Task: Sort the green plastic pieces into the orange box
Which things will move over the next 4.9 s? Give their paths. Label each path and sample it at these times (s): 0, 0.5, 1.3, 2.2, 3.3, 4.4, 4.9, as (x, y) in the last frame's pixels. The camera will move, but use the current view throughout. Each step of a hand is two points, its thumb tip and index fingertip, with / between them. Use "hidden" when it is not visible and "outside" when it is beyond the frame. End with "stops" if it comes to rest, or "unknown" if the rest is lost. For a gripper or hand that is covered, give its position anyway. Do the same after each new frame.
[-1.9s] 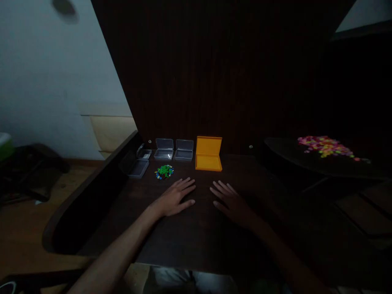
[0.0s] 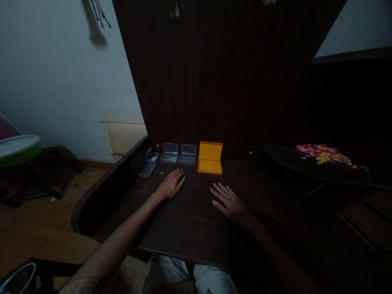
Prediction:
pile of small colorful plastic pieces: (183, 177) (179, 178) (181, 178) (189, 182) (204, 196) (206, 195) (199, 194)
left hand: (184, 181)/(185, 174) (184, 182)/(177, 170) (184, 182)/(182, 173) (191, 185)/(192, 176) (208, 201)/(209, 188) (211, 204)/(211, 180) (192, 179)/(195, 175)

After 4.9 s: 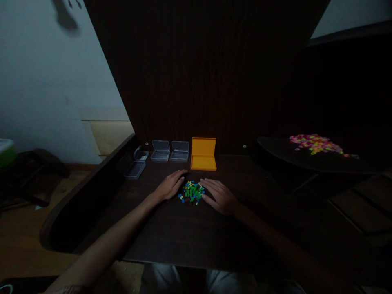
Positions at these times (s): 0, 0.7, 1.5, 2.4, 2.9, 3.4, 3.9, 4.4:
orange hinged box: (203, 154) (203, 154) (203, 154) (203, 154) (203, 154) (203, 154) (202, 158) (202, 164)
left hand: (184, 178)/(188, 172) (189, 179)/(193, 168) (188, 175)/(194, 167) (189, 177)/(193, 166) (191, 178)/(192, 165) (194, 182)/(194, 167) (187, 178)/(195, 174) (184, 182)/(192, 177)
right hand: (202, 195)/(197, 183) (200, 193)/(192, 187) (191, 205)/(183, 192) (227, 156)/(221, 158) (218, 152)/(215, 154) (213, 152)/(212, 152) (214, 158)/(213, 157) (215, 162)/(213, 163)

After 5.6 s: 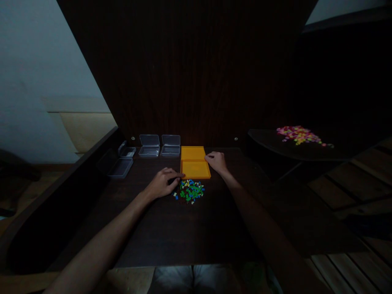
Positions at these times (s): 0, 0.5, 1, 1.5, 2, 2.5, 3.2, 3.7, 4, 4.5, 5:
green plastic piece: hidden hidden hidden hidden hidden hidden hidden hidden hidden (199, 185) (204, 171)
left hand: (179, 178)/(185, 176) (181, 180)/(186, 176) (181, 179)/(186, 175) (178, 178)/(185, 173) (173, 179)/(178, 181) (177, 183)/(182, 182) (177, 184)/(181, 185) (177, 183)/(180, 186) (176, 183)/(180, 186) (177, 181)/(181, 184) (177, 180)/(180, 182)
right hand: (206, 156)/(203, 159) (206, 155)/(204, 159) (206, 158)/(203, 157) (205, 158)/(204, 155) (211, 164)/(209, 165) (202, 192)/(197, 191) (200, 192)/(194, 188) (200, 191)/(197, 191) (199, 191)/(197, 191) (200, 185)/(198, 186) (205, 173)/(203, 172)

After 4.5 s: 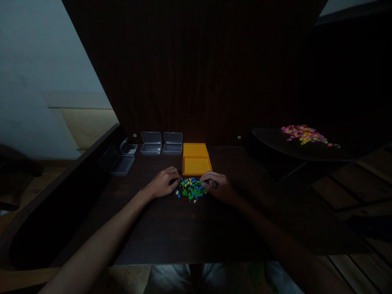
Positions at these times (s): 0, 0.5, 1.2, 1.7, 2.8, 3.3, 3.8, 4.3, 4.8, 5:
green plastic piece: (202, 183) (206, 170) (194, 164) stops
right hand: (202, 184)/(200, 184) (208, 171)/(206, 170) (196, 165)/(193, 166) (194, 164)/(192, 165) (208, 163)/(202, 161) (208, 184)/(203, 182) (207, 187)/(202, 185) (207, 188)/(203, 187) stops

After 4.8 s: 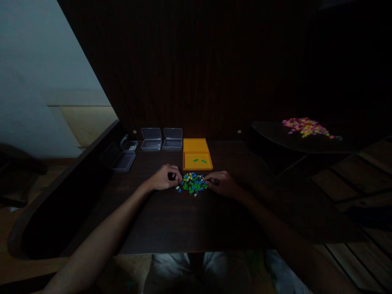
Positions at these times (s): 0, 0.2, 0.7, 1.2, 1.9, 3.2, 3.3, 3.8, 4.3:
green plastic piece: hidden (205, 180) (209, 167) (209, 151) (207, 155) (204, 159) (203, 160) hidden hidden
left hand: (179, 182)/(181, 184) (180, 182)/(182, 183) (182, 182)/(184, 182) (182, 182)/(183, 183) (182, 182)/(183, 181) (181, 173)/(179, 173) (181, 170)/(179, 170) (186, 169)/(183, 165) (189, 172)/(185, 165)
right hand: (206, 183)/(203, 183) (206, 183)/(203, 183) (210, 168)/(207, 170) (209, 151)/(207, 153) (207, 154)/(207, 153) (205, 159)/(203, 154) (207, 157)/(203, 153) (194, 169)/(191, 165) (191, 172)/(187, 169)

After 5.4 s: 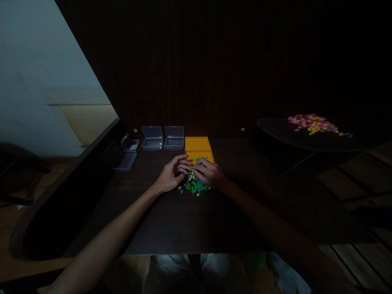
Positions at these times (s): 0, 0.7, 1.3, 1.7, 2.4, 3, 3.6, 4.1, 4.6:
green plastic piece: hidden hidden hidden hidden (187, 185) (184, 177) (182, 168) (183, 167) (183, 165)
left hand: (189, 175)/(189, 158) (184, 183)/(190, 179) (183, 188)/(190, 187) (184, 188)/(186, 188) (185, 186)/(188, 185) (183, 179)/(184, 178) (180, 170)/(180, 168) (182, 169)/(181, 168) (182, 168)/(182, 167)
right hand: (193, 171)/(190, 170) (207, 161)/(204, 163) (210, 160)/(208, 161) (211, 161)/(207, 163) (211, 162)/(207, 162) (203, 175)/(200, 175) (195, 192)/(187, 187) (195, 190)/(191, 189) (192, 187)/(189, 187)

